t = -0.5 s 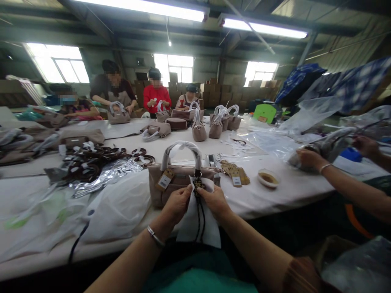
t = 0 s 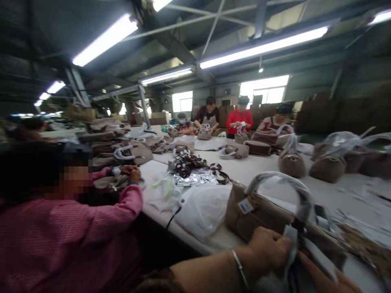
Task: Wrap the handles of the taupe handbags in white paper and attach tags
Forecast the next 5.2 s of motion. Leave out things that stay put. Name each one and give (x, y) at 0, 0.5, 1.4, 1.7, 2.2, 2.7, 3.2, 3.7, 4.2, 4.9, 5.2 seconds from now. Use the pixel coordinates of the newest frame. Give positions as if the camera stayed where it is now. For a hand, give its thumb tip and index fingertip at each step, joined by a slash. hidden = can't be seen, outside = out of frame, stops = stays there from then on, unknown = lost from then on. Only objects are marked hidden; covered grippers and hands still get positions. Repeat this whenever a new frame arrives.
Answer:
white wrapping paper: (302, 260) (304, 286) (291, 277) (289, 278) (295, 269) (284, 269) (288, 265) (292, 263) (288, 275) outside (290, 276)
left hand: (295, 244)/(295, 257) (299, 249)/(298, 259) (301, 247)/(298, 257) (299, 246)/(301, 257) (301, 244)/(297, 255) (293, 248)/(288, 246) (296, 244)/(289, 245) (300, 240)/(296, 250) (291, 240)/(295, 251) (305, 251)/(303, 249) (296, 241)/(298, 249)

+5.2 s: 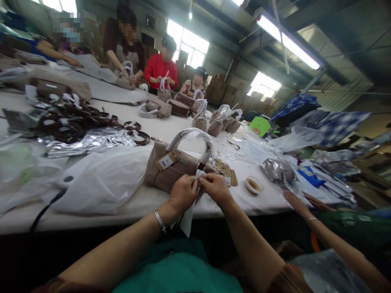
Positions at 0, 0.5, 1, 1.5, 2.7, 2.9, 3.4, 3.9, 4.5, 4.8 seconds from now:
white wrapping paper: (191, 205) (193, 197) (189, 201) (192, 198) (188, 193) (188, 194) (188, 194) (193, 184) (192, 186) (191, 187)
left hand: (197, 181)/(197, 185) (197, 179)/(199, 184) (188, 188)/(194, 200) (194, 204)/(191, 207) (190, 201)/(185, 203) (190, 201)/(185, 204) (187, 202)/(184, 204) (182, 204)/(183, 209) (179, 207)/(179, 211) (181, 205)/(183, 208)
right hand: (200, 179)/(199, 184) (205, 181)/(206, 189) (201, 181)/(202, 188) (192, 200)/(188, 201) (215, 168)/(214, 171) (216, 174)/(214, 176) (214, 182)/(213, 185) (183, 199)/(183, 209) (181, 197)/(187, 209) (185, 202)/(185, 210)

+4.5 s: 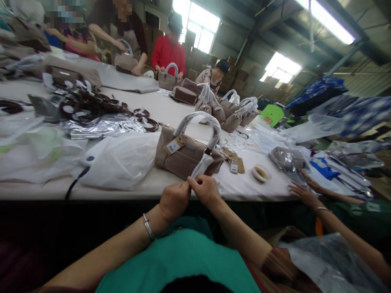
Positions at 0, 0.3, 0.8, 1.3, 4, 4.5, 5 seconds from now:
taupe handbag: (185, 154) (185, 154) (185, 154) (185, 154) (248, 142) stops
white wrapping paper: (200, 168) (199, 170) (195, 177) (196, 174) (264, 150) stops
left hand: (188, 187)/(188, 191) (190, 185)/(191, 188) (193, 182)/(194, 185) (192, 184)/(191, 177) (264, 126)/(260, 125) unknown
right hand: (190, 178)/(195, 189) (194, 182)/(194, 189) (200, 183)/(200, 185) (196, 182)/(196, 183) (247, 156)/(245, 153) unknown

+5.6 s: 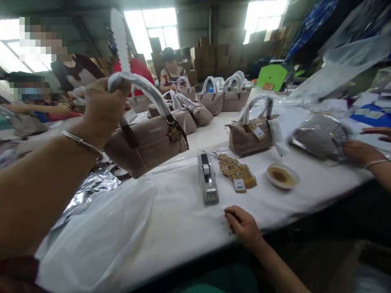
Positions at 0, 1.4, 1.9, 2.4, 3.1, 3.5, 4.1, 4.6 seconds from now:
taupe handbag: (147, 144) hidden (121, 245) (121, 245) (123, 254) (116, 260) (102, 268) (102, 268)
brown barcode hang tag: hidden hidden (228, 214) (178, 287) hidden hidden (145, 272) (115, 284)
right hand: (229, 215)/(225, 214) (235, 170)/(235, 172) (223, 186)/(225, 187) (152, 240)/(157, 243) (127, 212)/(131, 211) (119, 212)/(121, 209) (124, 238)/(127, 240) (126, 251)/(124, 247)

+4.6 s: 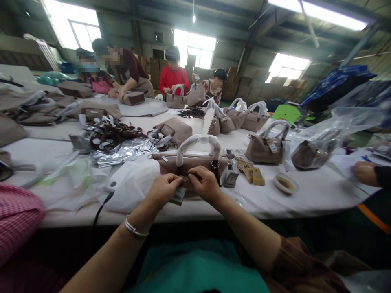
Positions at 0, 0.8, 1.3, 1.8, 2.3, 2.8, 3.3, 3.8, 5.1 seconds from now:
brown barcode hang tag: (180, 192) (182, 188) (183, 188) (183, 177) (184, 179) hidden hidden hidden hidden
left hand: (184, 179)/(184, 183) (186, 175)/(183, 178) (186, 174)/(183, 179) (181, 174)/(183, 177) (181, 171)/(183, 176) (180, 170)/(184, 172) (181, 170)/(183, 172) (182, 169)/(185, 172) (180, 170)/(184, 167)
right hand: (190, 176)/(187, 175) (185, 175)/(184, 174) (186, 174)/(184, 176) (188, 165)/(187, 168) (188, 167)/(187, 171) (187, 167)/(186, 170) (186, 168)/(186, 170) (186, 169)/(185, 172) (196, 174)/(190, 169)

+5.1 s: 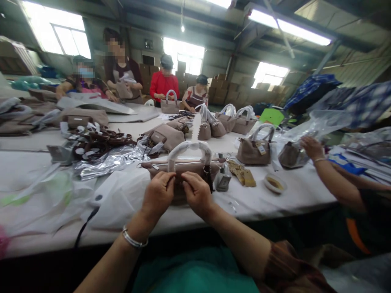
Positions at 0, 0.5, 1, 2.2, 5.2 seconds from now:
left hand: (173, 179)/(176, 176) (203, 184)/(203, 176) (211, 178)/(206, 177) (217, 184)/(208, 184) unknown
right hand: (188, 182)/(182, 177) (208, 184)/(207, 182) (219, 183)/(214, 183) (212, 185)/(210, 187) outside

